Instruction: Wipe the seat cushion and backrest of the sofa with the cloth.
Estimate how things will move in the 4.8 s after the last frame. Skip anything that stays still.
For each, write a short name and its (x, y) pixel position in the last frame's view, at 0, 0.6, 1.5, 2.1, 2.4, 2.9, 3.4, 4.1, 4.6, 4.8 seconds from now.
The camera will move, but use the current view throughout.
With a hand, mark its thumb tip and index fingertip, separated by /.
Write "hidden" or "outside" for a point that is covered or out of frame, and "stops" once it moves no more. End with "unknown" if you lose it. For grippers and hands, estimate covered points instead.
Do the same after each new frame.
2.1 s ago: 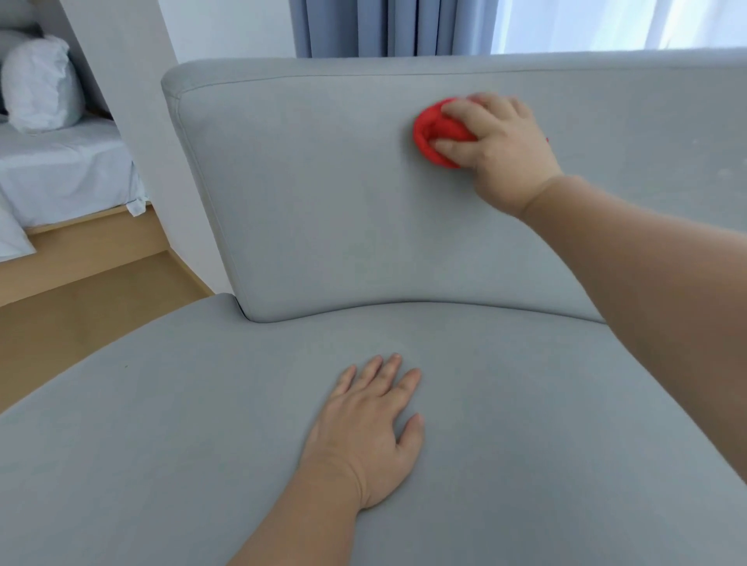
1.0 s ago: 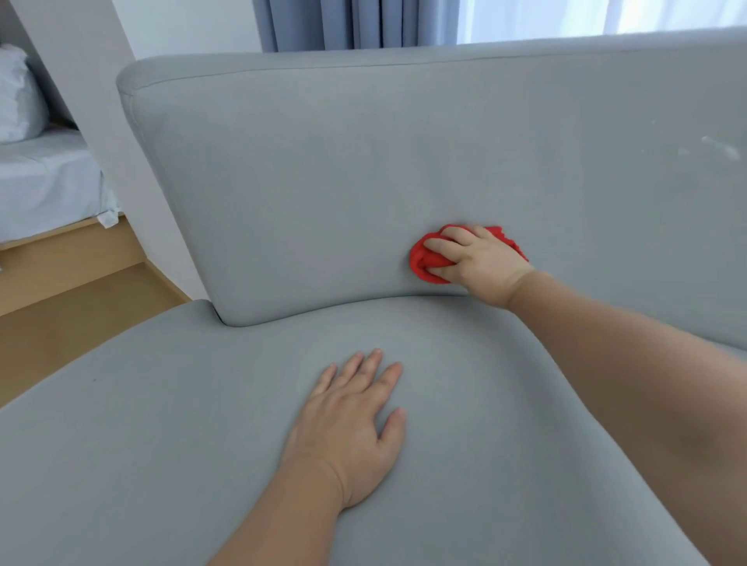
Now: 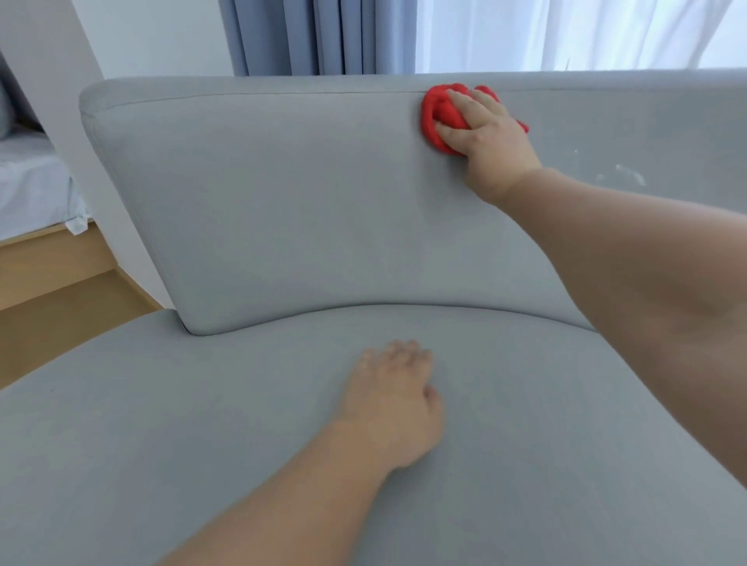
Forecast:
red cleaning cloth: (458, 117) (463, 285) (532, 101) (513, 293) (519, 282) (599, 104) (587, 207) (720, 115) (728, 158) (657, 262)
left hand: (430, 381)/(424, 343) (460, 411)/(459, 357) (459, 403)/(459, 354) (459, 405)/(459, 356) (461, 406)/(460, 357) (462, 411)/(460, 356) (463, 413)/(460, 356) (491, 412)/(472, 382) (619, 445)/(606, 385) (620, 449)/(610, 386)
right hand: (473, 144)/(434, 116) (469, 310)/(463, 313) (551, 133)/(514, 110) (517, 317)/(504, 320) (533, 306)/(514, 306) (630, 146)/(584, 121) (589, 235)/(562, 226) outside/(715, 131) (712, 197)/(672, 183) (651, 300)/(623, 296)

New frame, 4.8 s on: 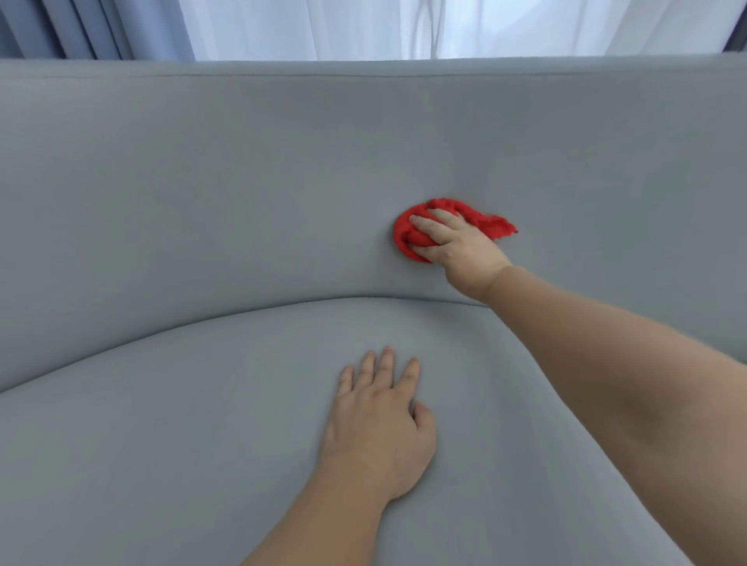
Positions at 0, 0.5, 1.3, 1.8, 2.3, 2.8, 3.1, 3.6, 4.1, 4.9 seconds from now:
red cleaning cloth: (441, 228) (490, 242) (546, 114) (525, 293) (586, 251) (624, 85) (638, 113) (601, 299) (729, 137) outside
left hand: (420, 400)/(416, 345) (421, 395)/(416, 341) (419, 393)/(416, 343) (420, 391)/(416, 343) (422, 395)/(416, 351) (546, 388)/(537, 346) (549, 392)/(548, 347) (550, 391)/(557, 354) (556, 391)/(556, 351) (568, 396)/(556, 353)
right hand: (441, 261)/(427, 263) (512, 274)/(492, 275) (561, 163)/(508, 132) (516, 312)/(497, 312) (595, 279)/(576, 283) (656, 127)/(606, 106) (634, 156)/(594, 135) (611, 333)/(588, 331) (733, 172)/(686, 173) outside/(729, 114)

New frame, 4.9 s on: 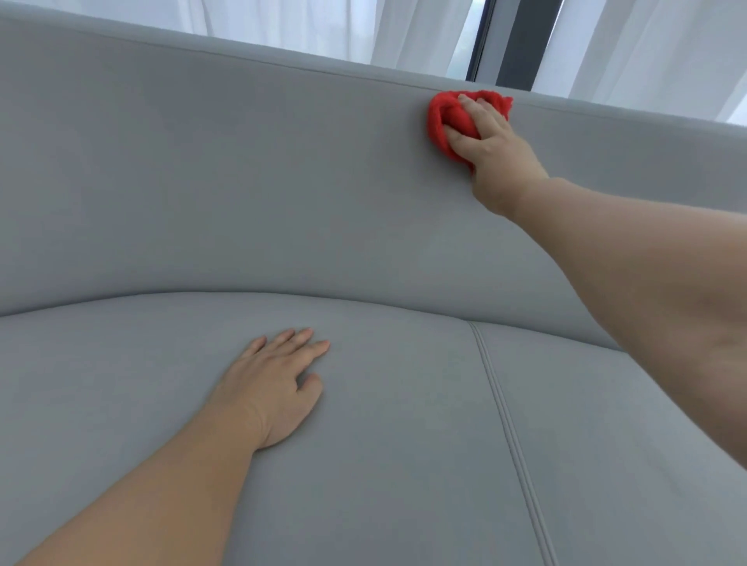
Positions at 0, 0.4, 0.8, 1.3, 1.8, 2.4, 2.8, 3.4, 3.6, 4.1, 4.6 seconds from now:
red cleaning cloth: (463, 123) (464, 133) (442, 292) (508, 193) (550, 132) (499, 305) (600, 193) (643, 160) (628, 191) (595, 290) (716, 166)
left hand: (319, 366)/(331, 330) (464, 390)/(470, 354) (468, 395)/(473, 354) (471, 394)/(475, 353) (466, 390)/(476, 353) (473, 397)/(478, 355) (486, 401)/(479, 357) (559, 413)/(558, 371) (562, 413)/(560, 371) (570, 420)/(561, 371) (587, 423)/(555, 375)
right hand: (483, 165)/(439, 125) (471, 176)/(431, 145) (445, 311)/(421, 310) (522, 224)/(502, 224) (556, 171)/(521, 134) (509, 325)/(490, 325) (604, 224)/(582, 219) (638, 205)/(601, 170) (624, 236)/(587, 208) (615, 322)/(587, 320) (730, 202)/(675, 181)

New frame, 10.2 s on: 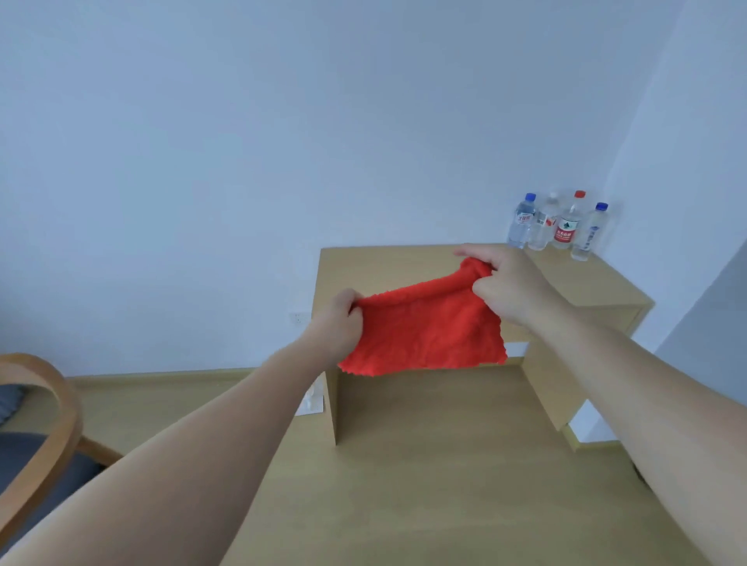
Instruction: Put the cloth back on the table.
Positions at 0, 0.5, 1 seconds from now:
red cleaning cloth: (426, 326) (381, 270) (370, 273)
left hand: (353, 307)/(367, 307) (343, 253)/(347, 254) (335, 256)/(338, 258)
right hand: (483, 284)/(447, 250) (418, 262)/(417, 261) (391, 263)/(396, 265)

